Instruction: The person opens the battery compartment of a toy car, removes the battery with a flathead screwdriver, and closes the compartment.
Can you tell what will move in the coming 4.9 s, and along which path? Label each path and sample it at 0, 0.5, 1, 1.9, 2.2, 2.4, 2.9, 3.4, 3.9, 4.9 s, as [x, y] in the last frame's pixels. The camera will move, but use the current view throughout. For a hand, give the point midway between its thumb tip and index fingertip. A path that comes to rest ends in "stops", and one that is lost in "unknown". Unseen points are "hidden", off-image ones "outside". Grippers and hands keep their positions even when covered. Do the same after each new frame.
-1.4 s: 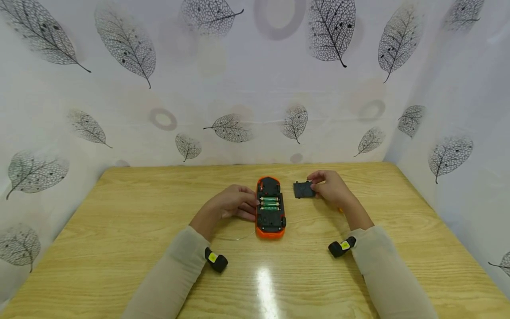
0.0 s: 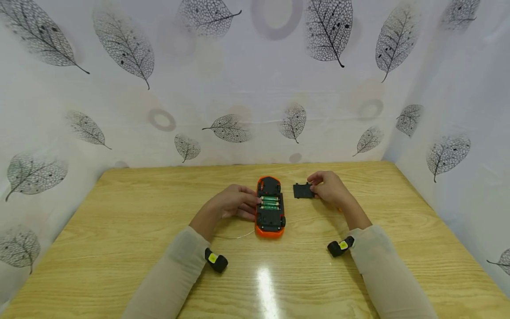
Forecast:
yellow-handled screwdriver: [336, 194] [336, 194] [336, 194] [338, 186] [337, 181] [331, 179] [311, 185] [297, 195] [295, 194] [294, 189]
right hand: [309, 184] [321, 178] [333, 183] [338, 186] [334, 180] [330, 178] [311, 187] [299, 196] [298, 194] [299, 188]

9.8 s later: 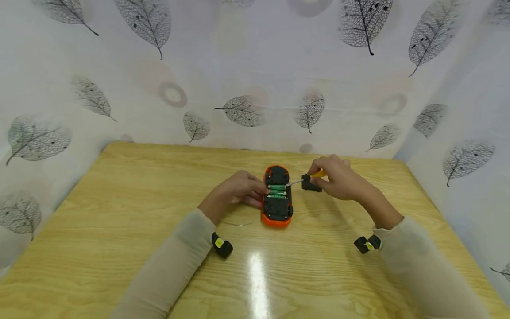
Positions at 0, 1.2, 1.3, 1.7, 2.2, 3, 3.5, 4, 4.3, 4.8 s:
yellow-handled screwdriver: [311, 177] [300, 184] [300, 184] [306, 182] [313, 185] [313, 187] [309, 187] [303, 188] [300, 189] [308, 187]

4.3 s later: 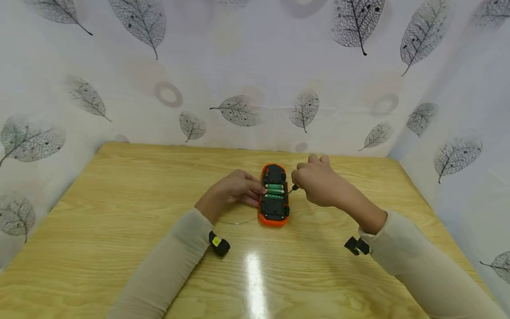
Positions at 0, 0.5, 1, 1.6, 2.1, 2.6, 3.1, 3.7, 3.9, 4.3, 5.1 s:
yellow-handled screwdriver: [296, 187] [305, 185] [309, 186] [316, 183] [325, 178] [336, 179] [338, 178] [340, 181] [340, 182] [341, 181] [344, 185]
right hand: [305, 187] [303, 188] [309, 191] [315, 185] [324, 177] [336, 179] [338, 180] [339, 182] [339, 182] [340, 181] [331, 175]

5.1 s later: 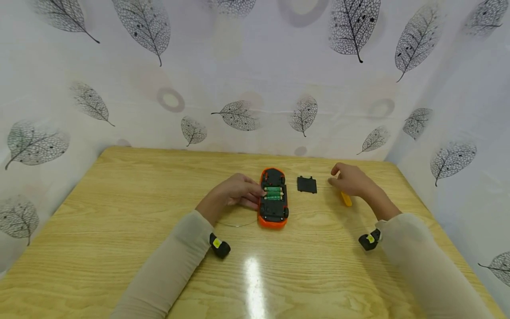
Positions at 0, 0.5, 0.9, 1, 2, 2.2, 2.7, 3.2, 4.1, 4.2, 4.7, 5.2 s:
green AA battery: [273, 189] [273, 189] [273, 189] [273, 189] [273, 189] [273, 189] [273, 189] [274, 189] [288, 182] [291, 182] [304, 190] [307, 194]
right hand: [330, 178] [304, 180] [291, 184] [289, 186] [278, 191] [278, 193] [280, 194] [280, 193] [295, 184] [298, 184] [311, 191] [315, 196]

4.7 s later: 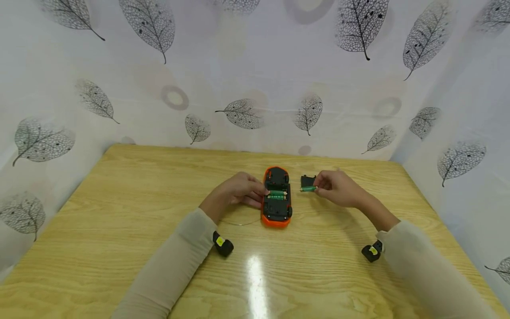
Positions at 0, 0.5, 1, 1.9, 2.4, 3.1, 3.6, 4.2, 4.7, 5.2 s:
right hand: [315, 190] [319, 195] [319, 197] [310, 192] [290, 191] [279, 192] [276, 194] [276, 193] [279, 193] [288, 191]

